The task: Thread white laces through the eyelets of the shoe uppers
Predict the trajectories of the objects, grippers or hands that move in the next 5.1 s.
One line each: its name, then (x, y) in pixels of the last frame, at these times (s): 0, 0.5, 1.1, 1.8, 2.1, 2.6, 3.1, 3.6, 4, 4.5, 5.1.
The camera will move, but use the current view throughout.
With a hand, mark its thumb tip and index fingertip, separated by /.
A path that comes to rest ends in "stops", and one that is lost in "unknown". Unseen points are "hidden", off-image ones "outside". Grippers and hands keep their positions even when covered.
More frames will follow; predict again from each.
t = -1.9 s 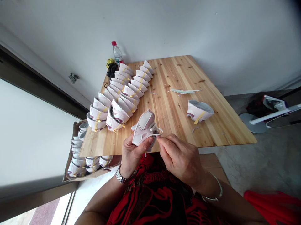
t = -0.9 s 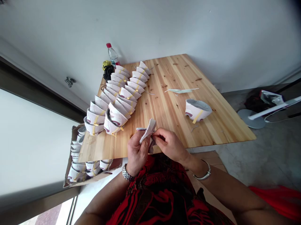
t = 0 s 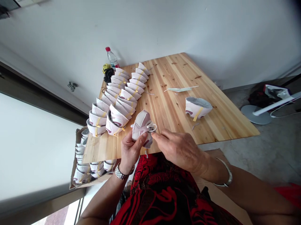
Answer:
white and pink shoe upper: (142, 127) (153, 128) (152, 134) (154, 138) (155, 138) (156, 126) (150, 132) (153, 133) (154, 133) (153, 134) (152, 133)
lacing hook tool: (151, 132) (158, 134) (167, 138) (167, 148) (172, 144) (173, 130) hidden hidden hidden hidden hidden
white lace: (151, 128) (154, 128) (156, 128) (160, 135) (163, 135) hidden hidden hidden hidden hidden hidden
left hand: (146, 134)/(145, 132) (155, 133)/(155, 139) (142, 134)/(148, 136) unknown
right hand: (161, 138)/(155, 139) (161, 136)/(159, 140) (158, 139)/(161, 139) (159, 152)/(163, 149) (164, 147)/(168, 149) (171, 133)/(167, 133) (154, 138)/(154, 139) (151, 132)/(150, 133) stops

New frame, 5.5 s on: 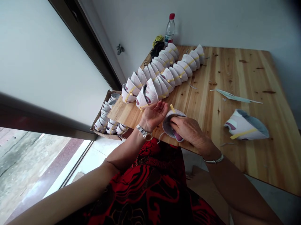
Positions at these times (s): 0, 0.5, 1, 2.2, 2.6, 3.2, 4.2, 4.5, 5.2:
white and pink shoe upper: (172, 124) (174, 127) (174, 127) (175, 124) (174, 124) (175, 125) (179, 126) stops
left hand: (159, 104)/(162, 102) (173, 119)/(174, 120) (173, 121)/(173, 122) (172, 115)/(172, 117) (173, 117)/(173, 117) (174, 113)/(174, 115) (183, 119)/(182, 118) (184, 122)/(183, 122) (185, 119)/(186, 117)
right hand: (171, 122)/(171, 125) (174, 123)/(172, 125) (175, 123)/(176, 123) (176, 125)/(173, 121) (176, 127)/(173, 123) (179, 125)/(175, 123) (188, 133)/(181, 128) (185, 133)/(180, 126) (177, 136)/(181, 124)

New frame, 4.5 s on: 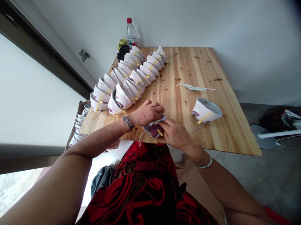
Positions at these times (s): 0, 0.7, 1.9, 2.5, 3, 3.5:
white and pink shoe upper: (155, 126) (156, 125) (156, 125) (158, 115) (152, 119) (150, 120)
lacing hook tool: hidden hidden hidden (178, 106) (170, 104) (173, 105)
white lace: hidden hidden hidden (158, 120) (154, 120) (152, 119)
left hand: (160, 121)/(159, 120) (160, 117)/(160, 115) (157, 118)/(161, 117) (144, 125)/(150, 106) (145, 118)/(150, 114) (143, 123)/(151, 118)
right hand: (163, 130)/(157, 125) (157, 135)/(158, 123) (164, 129)/(158, 121) (171, 111)/(172, 116) (162, 120)/(162, 112) (159, 123)/(159, 112)

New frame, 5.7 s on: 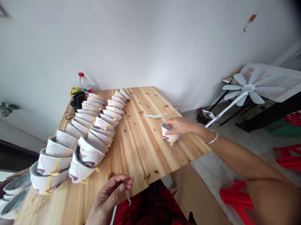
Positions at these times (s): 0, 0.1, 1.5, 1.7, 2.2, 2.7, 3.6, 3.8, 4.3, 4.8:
white and pink shoe upper: (170, 133) (169, 133) (136, 180) (133, 180) (128, 169) (126, 171) (121, 170) (121, 169) (123, 170) (127, 169)
lacing hook tool: hidden hidden hidden hidden (138, 160) (138, 165) (145, 166) (130, 178) (129, 174) (134, 167)
white lace: hidden hidden (154, 115) (157, 117) (129, 172) (130, 174) (128, 169) (127, 169) (129, 169) (119, 168)
left hand: (125, 184)/(127, 180) (136, 177)/(137, 173) (136, 178)/(139, 175) (130, 175)/(132, 176) (124, 171)/(128, 167) (129, 177)/(130, 174) (123, 176)/(121, 167) (123, 176)/(121, 166) (126, 177)/(124, 169) (127, 173)/(129, 176)
right hand: (166, 131)/(169, 126) (168, 136)/(172, 134) (146, 118)/(144, 117) (140, 117)/(141, 117) (132, 164)/(134, 166) (132, 170)/(139, 173) (141, 173)/(132, 165) (139, 180)/(128, 180) (137, 177)/(128, 176) (134, 169)/(132, 174)

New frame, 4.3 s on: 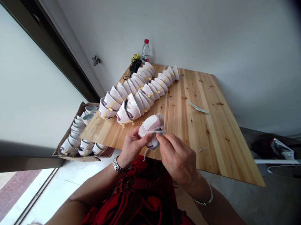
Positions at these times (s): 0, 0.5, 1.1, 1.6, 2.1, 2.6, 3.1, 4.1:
white and pink shoe upper: (151, 130) (153, 133) (153, 131) (158, 132) (151, 127) (161, 138) (156, 138) (160, 136)
lacing hook tool: (157, 134) (159, 134) (158, 131) (165, 133) (174, 136) (165, 135) (190, 140) (171, 152)
white lace: (158, 131) (149, 128) (152, 138) (153, 125) (156, 122) (167, 130) (170, 135) (186, 138)
left hand: (154, 134)/(153, 129) (154, 134)/(154, 138) (155, 130)/(152, 134) (160, 132)/(156, 139) (149, 120)/(149, 121) (159, 131)/(162, 130) (154, 133)/(155, 130) (158, 150)/(154, 145)
right hand: (162, 141)/(156, 136) (159, 136)/(156, 138) (162, 137)/(153, 134) (161, 139)/(158, 142) (173, 137)/(170, 136) (166, 136)/(163, 137) (186, 139)/(185, 144) (164, 149)/(165, 143)

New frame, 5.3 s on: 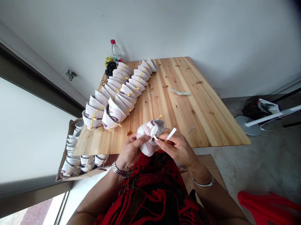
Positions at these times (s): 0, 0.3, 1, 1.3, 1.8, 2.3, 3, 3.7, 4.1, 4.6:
white and pink shoe upper: (150, 136) (149, 139) (136, 129) (137, 130) (136, 131) (137, 131) (135, 129) (138, 126) (142, 124) (134, 121)
lacing hook tool: (160, 139) (161, 139) (153, 136) (149, 134) (146, 135) (148, 135) (146, 129) (148, 124) (150, 126) (161, 121)
white lace: (170, 135) (166, 132) (159, 133) (146, 133) (144, 134) (145, 134) (144, 129) (143, 123) (146, 125) (146, 123)
left hand: (152, 138)/(151, 133) (152, 139)/(152, 136) (140, 130)/(136, 126) (141, 133)/(138, 130) (141, 134)/(138, 130) (142, 135)/(140, 131) (144, 133)/(144, 135) (142, 124)/(141, 126) (147, 127)/(147, 127) (137, 117)/(137, 116)

